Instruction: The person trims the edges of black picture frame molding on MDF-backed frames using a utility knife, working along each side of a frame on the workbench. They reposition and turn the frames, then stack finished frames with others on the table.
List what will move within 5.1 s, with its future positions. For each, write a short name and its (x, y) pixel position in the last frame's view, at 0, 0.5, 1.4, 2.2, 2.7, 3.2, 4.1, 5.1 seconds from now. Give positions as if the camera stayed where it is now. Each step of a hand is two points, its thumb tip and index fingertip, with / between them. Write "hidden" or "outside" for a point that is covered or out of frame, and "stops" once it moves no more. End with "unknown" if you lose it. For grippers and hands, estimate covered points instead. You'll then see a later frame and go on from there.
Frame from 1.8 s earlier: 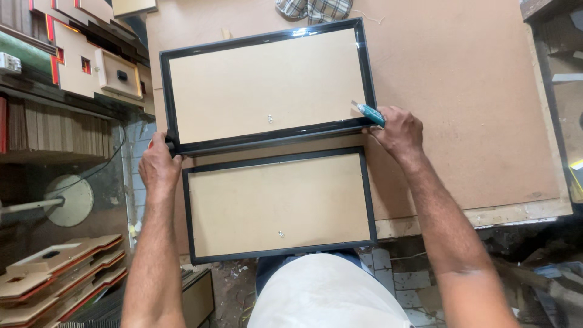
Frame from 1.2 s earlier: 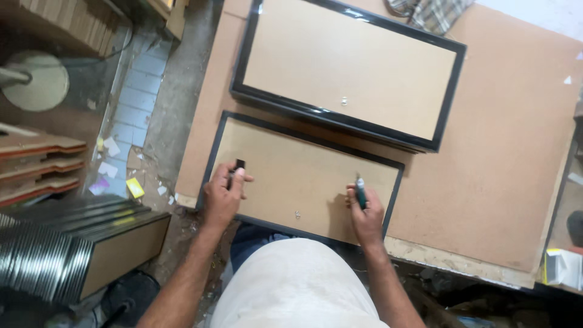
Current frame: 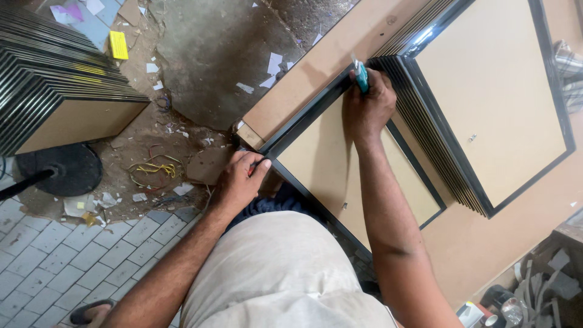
teal and red utility knife: (362, 77) (362, 71) (362, 72) (277, 161) (289, 176) (346, 230) (380, 280) (354, 267)
roll of black tape: (253, 168) (250, 166) (249, 160) (246, 159) (247, 161) (311, 227) (291, 177) (279, 184)
left hand: (267, 164)/(261, 162) (265, 158)/(260, 158) (264, 151)/(258, 150) (263, 150)/(256, 154) (262, 153)/(255, 154) (325, 232)/(321, 223) (301, 190)/(292, 180) (301, 189)/(293, 179)
right hand: (354, 71)/(361, 70) (349, 67)/(360, 69) (338, 63)/(367, 71) (273, 167)/(291, 169) (285, 179)/(298, 180) (325, 232)/(328, 223) (379, 268)/(379, 271) (359, 262)/(393, 269)

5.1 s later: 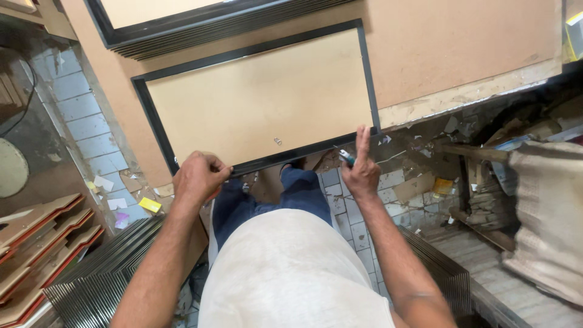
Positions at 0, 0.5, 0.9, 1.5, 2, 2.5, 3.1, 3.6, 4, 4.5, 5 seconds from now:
teal and red utility knife: (347, 159) (304, 167) (296, 167) (271, 176) (174, 218) (184, 201) (186, 193) (191, 176) (231, 149) (343, 71) (366, 27)
roll of black tape: (212, 187) (162, 187) (161, 189) (163, 197) (157, 202) (155, 208) (155, 207) (137, 190) (186, 156) (209, 95) (188, 63)
left hand: (231, 170)/(221, 171) (176, 189)/(183, 181) (172, 190)/(169, 192) (176, 190)/(171, 191) (178, 189)/(172, 190) (171, 188)/(171, 189) (172, 187)/(171, 190) (151, 189)/(153, 185) (202, 157)/(203, 152) (229, 96)/(230, 92) (203, 60)/(194, 59)
right hand: (352, 149)/(372, 121) (301, 167)/(324, 136) (293, 168)/(313, 138) (273, 174)/(292, 150) (178, 214)/(173, 186) (179, 203)/(190, 201) (174, 195)/(193, 195) (177, 182)/(198, 175) (206, 152)/(215, 146) (328, 60)/(332, 65) (357, 19)/(363, 21)

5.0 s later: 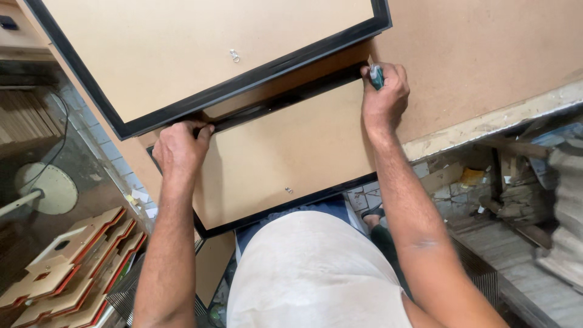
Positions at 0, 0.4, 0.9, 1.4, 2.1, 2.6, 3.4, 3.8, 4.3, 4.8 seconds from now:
teal and red utility knife: (376, 76) (382, 73) (319, 124) (291, 136) (292, 135) (263, 144) (161, 169) (153, 170) (146, 173) (231, 122)
roll of black tape: (198, 132) (202, 128) (206, 124) (182, 145) (134, 157) (139, 154) (145, 179) (146, 177) (130, 158) (135, 151)
left hand: (212, 128)/(204, 125) (213, 128)/(205, 125) (213, 127)/(202, 126) (190, 149)/(192, 136) (142, 156)/(145, 153) (148, 154)/(148, 152) (148, 152)/(150, 151) (146, 150)/(151, 149) (135, 155)/(134, 155) (162, 158)/(137, 151)
right hand: (365, 68)/(372, 69) (365, 69)/(389, 64) (292, 128)/(340, 79) (264, 149)/(304, 89) (264, 147)/(304, 88) (236, 149)/(284, 98) (153, 174)/(157, 156) (151, 175)/(148, 153) (147, 182)/(143, 161) (209, 132)/(237, 137)

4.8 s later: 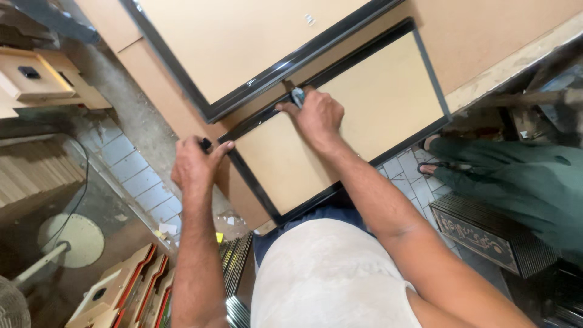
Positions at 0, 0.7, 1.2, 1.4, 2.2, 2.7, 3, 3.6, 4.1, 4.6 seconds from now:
teal and red utility knife: (298, 97) (436, 13) (462, 38) (477, 17) (464, 11) outside outside (449, 81) (464, 106) (465, 106)
roll of black tape: (205, 146) (204, 157) (293, 159) (379, 138) (480, 115) (458, 129) (455, 129) (449, 128) (458, 136) (455, 136)
black picture frame with MDF back: (337, 123) (341, 123) (370, 115) stops
left hand: (233, 147)/(204, 147) (229, 144)/(186, 148) (282, 154)/(271, 154) (384, 128)/(370, 125) (487, 101)/(464, 104) (459, 113)/(452, 117) (456, 113)/(451, 116) (451, 114)/(446, 117) (457, 119)/(450, 120) (459, 118)/(450, 119)
right hand: (278, 111)/(303, 111) (418, 15)/(430, 17) (455, 13)/(441, 31) (461, 6)/(451, 21) (445, 36)/(452, 27) (408, 13)/(413, 2) (409, 16)/(416, 5) (445, 93)/(448, 81) (469, 112)/(465, 104) (471, 108)/(475, 97)

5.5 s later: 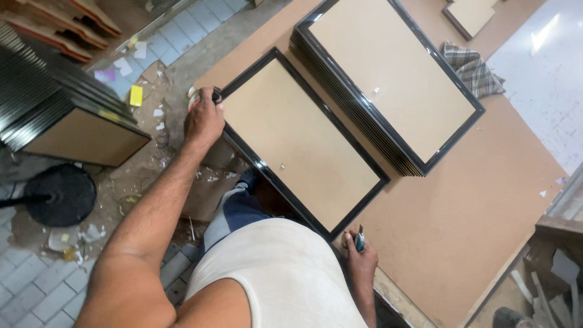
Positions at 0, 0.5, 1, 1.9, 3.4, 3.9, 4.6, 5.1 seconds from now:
teal and red utility knife: (360, 241) (366, 260) (443, 202) (430, 184) (399, 236) (401, 212) (394, 185) (394, 185)
roll of black tape: (213, 97) (207, 62) outside (300, 14) (366, 236) (331, 253) (312, 250) (310, 248)
black picture frame with MDF back: (302, 144) (298, 135) (384, 65) (399, 61) (434, 145) stops
left hand: (225, 100)/(213, 81) (228, 79)/(215, 57) (298, 13)/outside (301, 42)/(300, 9) (376, 237)/(373, 232) (339, 254)/(333, 247) (324, 244)/(320, 246) (322, 242)/(317, 246)
right hand: (349, 236)/(350, 235) (356, 242)/(360, 237) (437, 183)/(440, 181) (416, 169)/(419, 179) (378, 236)/(379, 231) (385, 202)/(390, 206) (386, 185)/(387, 187) (383, 179)/(391, 177)

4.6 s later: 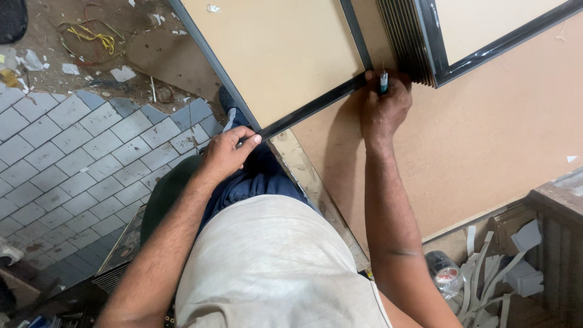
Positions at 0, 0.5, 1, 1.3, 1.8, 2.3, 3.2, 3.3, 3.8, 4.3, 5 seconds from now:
teal and red utility knife: (383, 83) (381, 82) (284, 131) (275, 143) (271, 153) (277, 124) (251, 137) (255, 167) (256, 150) (255, 147) (259, 144)
roll of black tape: (241, 142) (240, 140) (239, 140) (237, 139) (231, 142) (238, 145) (143, 24) outside outside outside outside
left hand: (258, 138)/(255, 140) (257, 136)/(252, 140) (257, 135)/(251, 135) (256, 135)/(249, 136) (251, 135)/(246, 136) (245, 144)/(247, 137) (153, 45)/(183, 38) outside outside outside outside
right hand: (372, 79)/(372, 83) (370, 69)/(383, 67) (269, 126)/(290, 139) (261, 141)/(271, 138) (267, 155)/(283, 162) (258, 128)/(281, 130) (241, 114)/(240, 122) (253, 145)/(250, 152) (258, 132)/(260, 140) (256, 128)/(258, 138) (260, 134)/(280, 142)

